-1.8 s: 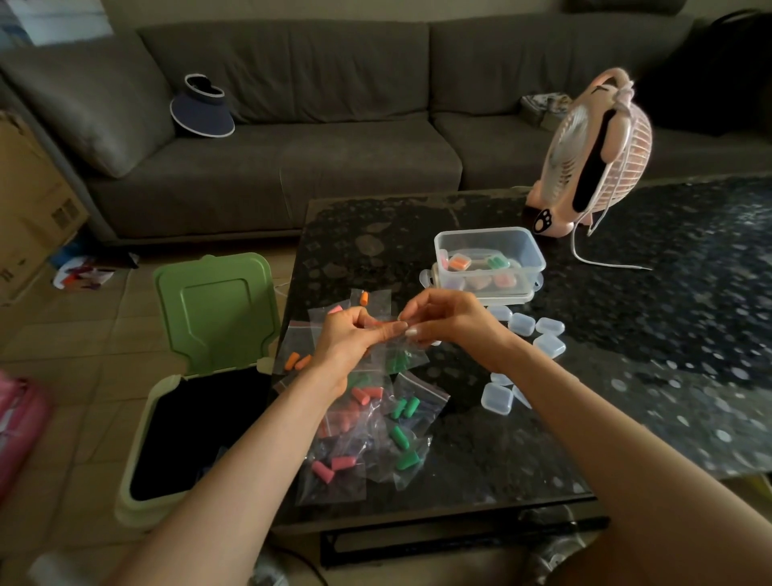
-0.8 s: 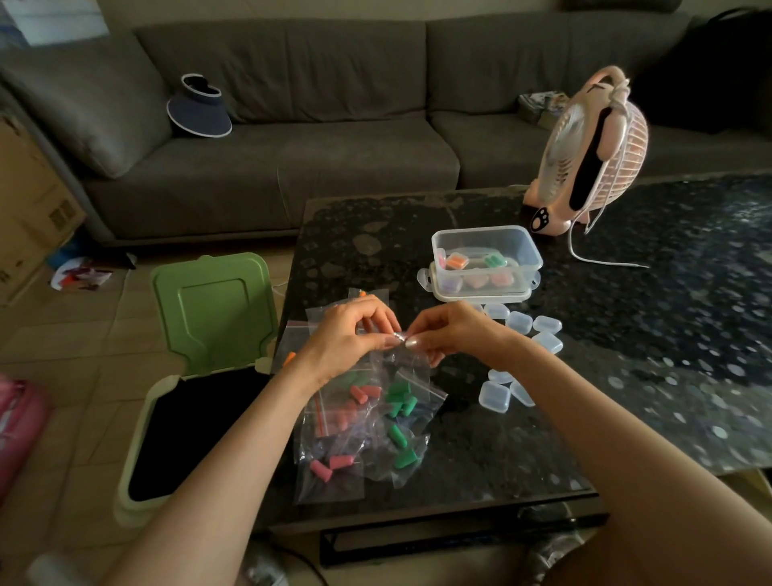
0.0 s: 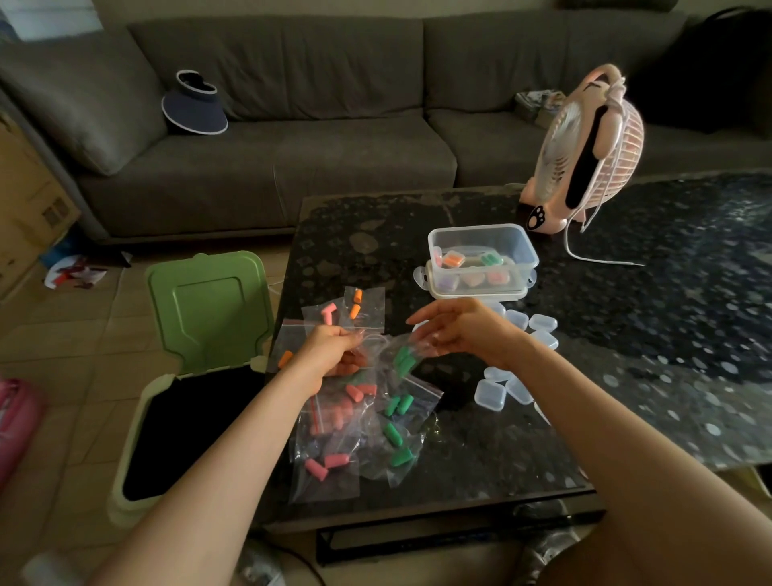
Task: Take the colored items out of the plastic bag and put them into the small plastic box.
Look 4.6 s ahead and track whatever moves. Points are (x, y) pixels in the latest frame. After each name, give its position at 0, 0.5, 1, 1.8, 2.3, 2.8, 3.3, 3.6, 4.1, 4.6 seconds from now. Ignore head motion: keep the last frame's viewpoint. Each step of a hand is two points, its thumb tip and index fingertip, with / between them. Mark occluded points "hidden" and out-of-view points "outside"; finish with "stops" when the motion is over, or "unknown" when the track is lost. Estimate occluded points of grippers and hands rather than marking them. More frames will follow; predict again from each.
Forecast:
clear zip bag: (397, 355) (390, 339) (394, 331) (395, 323) (364, 299) (360, 337) stops
green earplug: (402, 356) (397, 324) (399, 314) (382, 363) stops
green earplug: (408, 364) (403, 343) (398, 322) (388, 372) stops
small clear plastic box: (422, 330) (422, 330) (422, 330) (422, 330) (422, 330) (419, 332) (383, 326) (380, 331) stops
left hand: (363, 333)/(363, 343) (369, 337)/(368, 349) (371, 339)/(370, 355) (377, 329)/(375, 346) (330, 305)/(329, 312) (338, 327)/(317, 309) (400, 340)/(384, 313) (398, 344)/(382, 318) (395, 346)/(381, 322) (390, 345)/(377, 319)
right hand: (439, 342)/(412, 329) (411, 325)/(411, 321) (418, 310)/(424, 312) (412, 296)/(410, 301) (417, 356)/(408, 325) (413, 341)/(405, 320) (390, 331)/(384, 304) (384, 329)/(373, 316) (382, 330)/(378, 321) (388, 333)/(385, 321)

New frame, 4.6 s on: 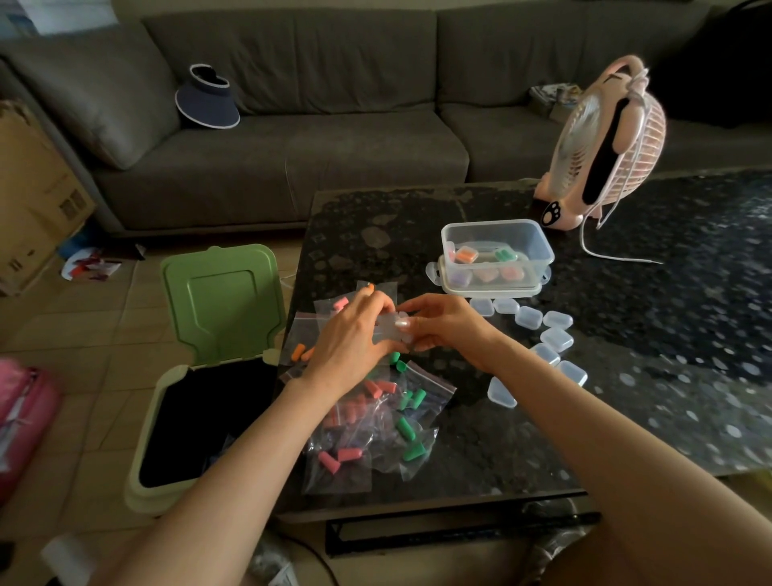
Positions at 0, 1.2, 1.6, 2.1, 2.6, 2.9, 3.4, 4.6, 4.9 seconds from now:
green earplug: (394, 356) (393, 361) (406, 329) (396, 331) (395, 329) (397, 330) (404, 333) (407, 337) (404, 330)
green earplug: (401, 367) hidden hidden hidden hidden hidden (418, 322) (401, 330) (399, 322)
small clear plastic box: (397, 326) (368, 315) (372, 325) (378, 324) (383, 323) (391, 326) (399, 327) (401, 331) (400, 325)
left hand: (403, 340)/(390, 313) (373, 323)/(354, 307) (376, 336)/(363, 309) (387, 332)/(375, 307) (389, 331)/(377, 305) (391, 336)/(378, 310) (396, 339)/(382, 309) (397, 339)/(386, 310) (397, 332)/(384, 305)
right hand: (401, 327)/(397, 316) (388, 374)/(388, 356) (408, 331)/(402, 323) (400, 333)/(387, 325) (405, 331)/(390, 320) (418, 327)/(383, 309) (413, 306)/(412, 298) (406, 321)/(394, 291) (407, 302)/(407, 285)

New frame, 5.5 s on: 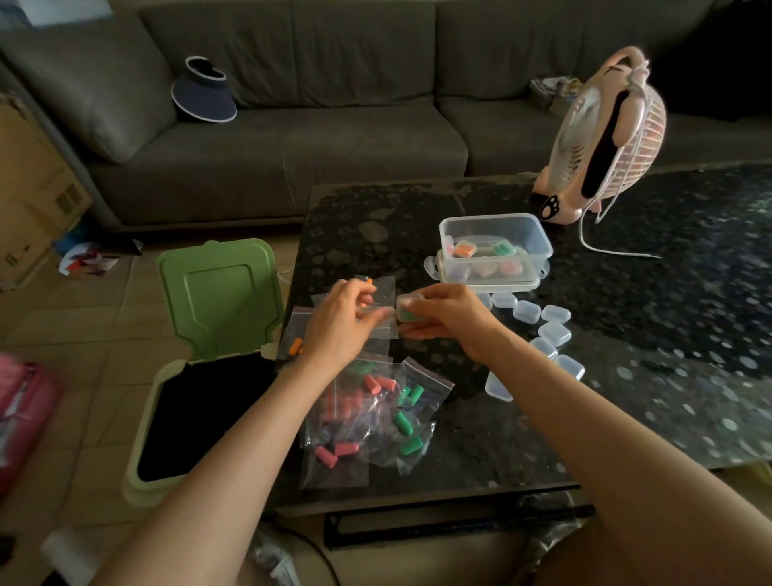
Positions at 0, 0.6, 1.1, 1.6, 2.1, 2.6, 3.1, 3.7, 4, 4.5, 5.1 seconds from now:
clear zip bag: (378, 332) (378, 332) (390, 307) (275, 298) hidden hidden hidden hidden hidden hidden hidden
small clear plastic box: (409, 309) (448, 299) (458, 252) hidden hidden hidden hidden hidden hidden hidden hidden
clear zip bag: (421, 389) (421, 389) (421, 389) (421, 389) (421, 389) (421, 389) (419, 386) (427, 354) (419, 347) (414, 356) (423, 368)
green earplug: (403, 395) (403, 395) (403, 395) (403, 395) (403, 395) (403, 395) (409, 379) (417, 358) (410, 354) (405, 367) (416, 386)
green earplug: (415, 395) (415, 395) (415, 395) (415, 395) (415, 395) (415, 395) (414, 392) (427, 352) (420, 347) (414, 367) (425, 385)
left hand: (388, 309)/(375, 287) (365, 327)/(364, 316) (373, 304)/(375, 302) (261, 297)/(239, 284) (217, 372)/(206, 378) (366, 304)/(364, 300) (409, 398)/(396, 358) (419, 328)/(412, 310) (416, 328)/(404, 312) (431, 332)/(412, 318) (426, 337)/(416, 334)
right hand: (402, 305)/(405, 304) (446, 294)/(450, 289) (454, 275)/(455, 261) (413, 314)/(409, 311) (416, 323)/(411, 321) (454, 323)/(451, 314) (430, 382)/(417, 358) (433, 334)/(437, 316) (435, 331)/(431, 313) (429, 345)/(415, 326) (432, 343)/(423, 336)

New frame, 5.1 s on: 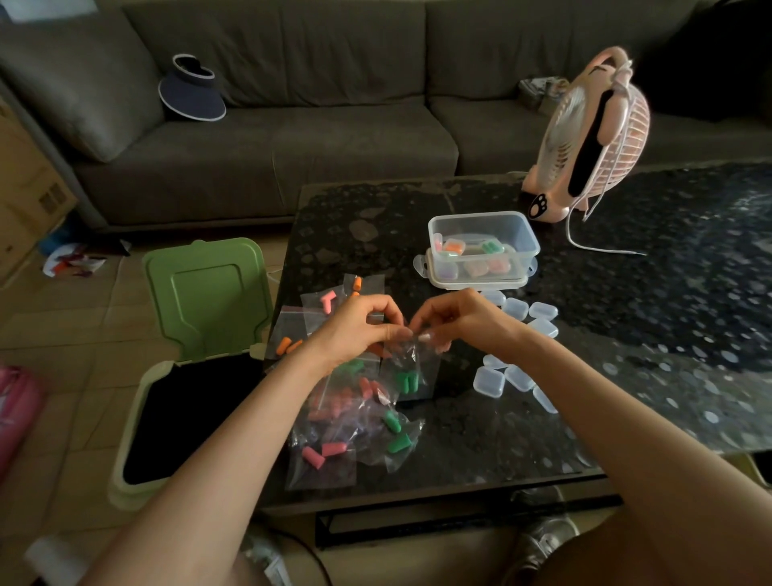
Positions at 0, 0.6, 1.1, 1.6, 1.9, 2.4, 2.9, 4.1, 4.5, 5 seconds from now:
clear zip bag: (411, 365) (401, 366) (426, 365) (411, 333) (413, 331) (408, 331) (414, 326) (377, 321) stops
green earplug: (404, 383) (387, 388) (422, 386) (426, 346) (425, 335) (412, 328) (381, 354) stops
green earplug: (414, 382) (396, 391) (434, 384) (433, 346) (431, 329) (421, 319) (393, 361) stops
small clear plastic box: (489, 382) (489, 382) (489, 382) (489, 382) (489, 382) (489, 382) (489, 382) (459, 377) (404, 322) (379, 322)
left hand: (415, 335)/(404, 331) (405, 316)/(404, 320) (421, 339)/(412, 337) (385, 313)/(381, 325) (377, 316)/(380, 329) (384, 321)/(385, 337) (386, 324)/(387, 339) (365, 321)/(359, 311) (414, 339)/(405, 311) (394, 342)/(378, 313)
right hand: (420, 340)/(411, 334) (419, 341)/(424, 346) (420, 327)/(429, 340) (426, 339)/(430, 330) (464, 324)/(435, 317) (439, 317)/(440, 312) (437, 308)/(443, 307) (436, 375)/(445, 351) (403, 315)/(401, 307) (378, 314)/(371, 314)

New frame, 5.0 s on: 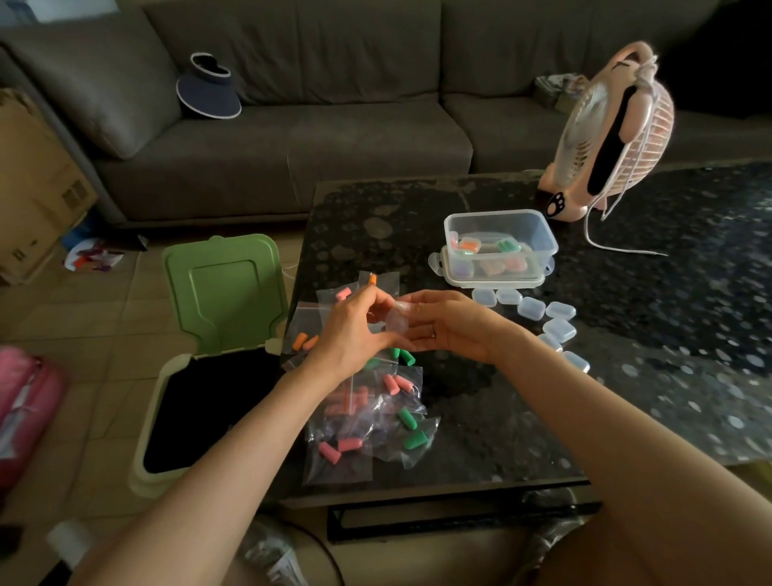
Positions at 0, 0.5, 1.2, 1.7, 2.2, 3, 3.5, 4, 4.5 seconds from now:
green earplug: (396, 352) (396, 352) (396, 352) (398, 351) (392, 335) (382, 328) (375, 323) (394, 321) (393, 319)
green earplug: (407, 358) (407, 358) (407, 358) (407, 358) (407, 358) (407, 358) (401, 328) (395, 298) (388, 313)
small clear plastic box: (397, 319) (386, 316) (370, 310) (366, 322) (370, 325) (372, 318) (374, 321) (391, 315) (389, 309)
left hand: (411, 339)/(395, 310) (386, 306)/(371, 295) (375, 324)/(358, 299) (367, 332)/(356, 305) (371, 338)/(360, 309) (388, 330)/(368, 301) (379, 334)/(364, 307) (397, 330)/(376, 297) (401, 327)/(384, 297)
right hand: (395, 311)/(388, 311) (403, 327)/(404, 311) (400, 356)/(407, 339) (403, 355)/(396, 339) (398, 336)/(405, 329) (385, 327)/(388, 313) (411, 332)/(406, 327) (400, 297)/(401, 290) (397, 289)/(399, 296)

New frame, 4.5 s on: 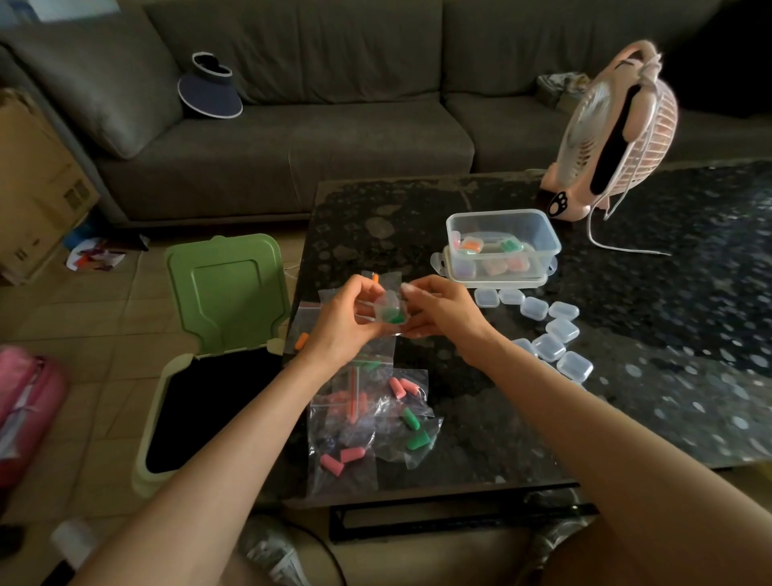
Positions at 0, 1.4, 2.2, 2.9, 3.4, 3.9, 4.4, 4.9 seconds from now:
clear zip bag: hidden (410, 300) (230, 349) hidden hidden hidden hidden hidden
small clear plastic box: (391, 309) (489, 239) hidden hidden hidden hidden hidden hidden
clear zip bag with pink earplugs: (403, 388) (403, 388) (403, 388) (403, 388) (403, 388) (413, 353) (399, 336) (411, 339)
left hand: (404, 327)/(386, 297) (387, 307)/(388, 305) (221, 364)/(219, 364) (358, 319)/(348, 319) (381, 346)/(364, 332) (388, 340)/(371, 317) (388, 318)/(384, 300) (396, 312)/(390, 298)
right hand: (399, 289)/(401, 296) (467, 264)/(469, 250) (435, 313)/(430, 310) (401, 379)/(391, 361) (427, 354)/(412, 344) (438, 336)/(418, 325) (414, 328)/(409, 316) (421, 308)/(416, 302)

